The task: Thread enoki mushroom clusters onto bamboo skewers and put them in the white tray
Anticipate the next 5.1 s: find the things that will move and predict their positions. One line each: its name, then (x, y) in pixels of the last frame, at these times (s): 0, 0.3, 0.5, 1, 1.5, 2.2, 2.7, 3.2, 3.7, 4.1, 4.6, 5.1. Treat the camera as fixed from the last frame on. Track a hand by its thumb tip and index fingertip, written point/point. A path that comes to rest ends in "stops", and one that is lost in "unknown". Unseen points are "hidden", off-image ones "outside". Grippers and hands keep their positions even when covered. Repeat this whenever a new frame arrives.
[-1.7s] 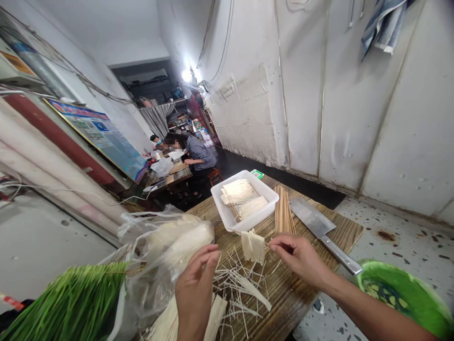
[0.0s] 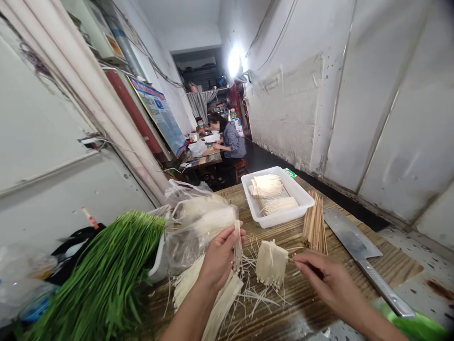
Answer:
bamboo skewer loaded with enoki: (272, 260) (267, 253) (266, 253) (268, 253) (265, 256) (256, 255) (267, 256) (273, 254) (273, 254) (273, 255) (269, 252) (270, 242)
slender enoki cluster: (238, 243) (234, 246) (233, 247) (237, 247) (231, 248) (213, 249) (233, 250) (242, 245) (241, 243) (246, 245) (257, 246) (258, 240)
left hand: (241, 230)/(243, 224) (242, 234)/(243, 229) (242, 237)/(243, 231) (244, 238)/(245, 235) (240, 237)/(242, 237) (229, 237)/(228, 235) (241, 240)/(240, 234) (245, 235)/(245, 232) (244, 234)/(244, 230) (247, 236)/(248, 233) (257, 238)/(255, 236) (260, 256)/(263, 246)
right hand: (298, 264)/(290, 265) (291, 261)/(282, 261) (287, 258)/(281, 261) (289, 257)/(282, 260) (284, 254)/(278, 261) (278, 258)/(272, 260) (290, 258)/(284, 263) (295, 256)/(289, 261) (296, 254)/(290, 260) (296, 253)/(290, 262) (290, 250)/(285, 257) (294, 241)/(292, 251)

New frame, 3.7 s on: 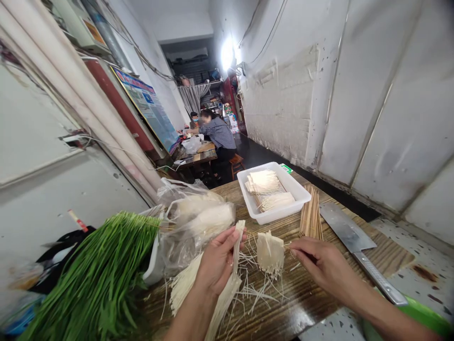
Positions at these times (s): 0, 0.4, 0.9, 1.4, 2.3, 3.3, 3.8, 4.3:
bamboo skewer loaded with enoki: (270, 251) (270, 252) (266, 249) (267, 239) (260, 243) (292, 173) (255, 188) (248, 186)
slender enoki cluster: (238, 243) (240, 245) (249, 245) (254, 236) (248, 242) hidden hidden hidden
left hand: (240, 231)/(240, 228) (244, 234)/(245, 231) (254, 235)/(252, 233) (257, 253)/(260, 243) (248, 229)/(252, 223) unknown
right hand: (294, 250)/(288, 256) (294, 249)/(288, 258) (288, 246)/(283, 253) (292, 237)/(290, 247) (284, 244)/(282, 252) (302, 173)/(303, 178) (270, 186)/(270, 189) (262, 193)/(258, 194)

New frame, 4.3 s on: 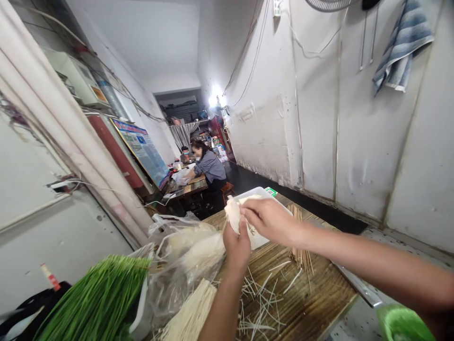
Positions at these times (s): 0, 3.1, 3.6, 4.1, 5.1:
bamboo skewer loaded with enoki: (233, 213) (250, 207) stops
thin bamboo skewer: hidden hidden (304, 243) (301, 284) (270, 332)
left hand: (249, 220)/(246, 211) (228, 280)/(225, 272) (213, 326)/(214, 317) unknown
right hand: (241, 216)/(238, 218) (311, 263)/(315, 257) (307, 251)/(310, 247) (300, 292)/(299, 299) outside/(277, 340)

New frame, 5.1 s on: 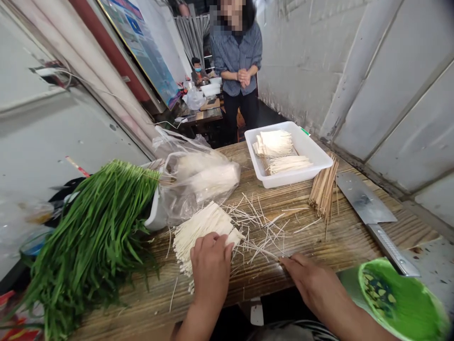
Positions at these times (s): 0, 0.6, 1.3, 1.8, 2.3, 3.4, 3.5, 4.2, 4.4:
thin bamboo skewer: (273, 256) (274, 246) (261, 229) (258, 223) (286, 260) (260, 229) (259, 229) (258, 222) (253, 212)
narrow enoki cluster: (233, 239) (234, 240) (201, 226) (203, 224) (200, 221) (209, 221) (208, 221) (219, 221) (215, 221)
left hand: (229, 242)/(229, 238) (232, 243)/(233, 240) (201, 218)/(206, 212) (204, 209)/(209, 203) (200, 205)/(205, 201) (208, 202)/(216, 200) (208, 201)/(216, 201) (221, 206)/(228, 208) (219, 206)/(226, 206)
right hand: (294, 269)/(278, 263) (302, 267)/(281, 249) (278, 242)/(262, 231) (276, 230)/(261, 223) (280, 254)/(273, 256) (292, 249)/(268, 234) (293, 249)/(269, 234) (288, 240)/(263, 225) (282, 227)/(261, 218)

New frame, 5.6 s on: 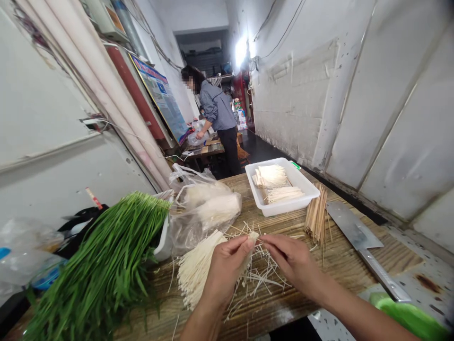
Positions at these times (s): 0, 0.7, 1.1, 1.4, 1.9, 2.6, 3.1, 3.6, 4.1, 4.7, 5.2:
thin bamboo skewer: (258, 240) (292, 234) (282, 248) (278, 251) (275, 250) (302, 249) (295, 257) (279, 259) (284, 253) (285, 255) (281, 255)
narrow enoki cluster: (250, 244) (286, 240) (275, 254) (271, 252) (270, 252) (292, 253) (286, 262) (274, 265) (277, 259) (278, 261) (274, 262)
left hand: (254, 242)/(258, 242) (240, 272)/(243, 270) (267, 257)/(263, 238) (272, 255)/(273, 245) (270, 256)/(269, 245) (238, 276)/(236, 275) (234, 277)/(235, 280) (231, 271)/(233, 269) (230, 260)/(227, 250) (230, 264)/(226, 255) (228, 266)/(227, 267)
right hand: (268, 248)/(257, 238) (300, 245)/(290, 232) (287, 255)/(275, 254) (284, 258)/(272, 253) (284, 260)/(270, 255) (311, 260)/(301, 249) (308, 267)/(297, 259) (290, 268)/(278, 261) (295, 262)/(284, 255) (296, 264)/(283, 257) (293, 265)/(281, 259)

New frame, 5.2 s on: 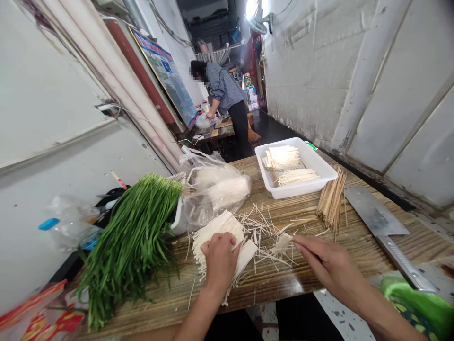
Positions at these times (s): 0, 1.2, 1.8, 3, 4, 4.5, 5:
thin bamboo skewer: (290, 238) (263, 231) (264, 230) (270, 224) (261, 214) (262, 218) (263, 221)
narrow enoki cluster: (282, 243) (259, 241) (260, 240) (265, 236) (256, 227) (255, 229) (257, 232)
broad enoki cluster: (231, 243) (221, 236) (223, 234) (232, 232) (233, 226) (235, 226) (238, 229)
left hand: (237, 244)/(236, 244) (221, 219)/(230, 222) (225, 217)/(233, 219) (236, 217)/(244, 219) (241, 214)/(248, 207) (237, 211)/(240, 203) (238, 218)/(240, 210)
right hand: (302, 248)/(289, 241) (275, 239)/(262, 242) (274, 236)/(263, 238) (279, 231)/(269, 235) (268, 220)/(257, 221) (267, 224)/(259, 228) (269, 228)/(264, 237)

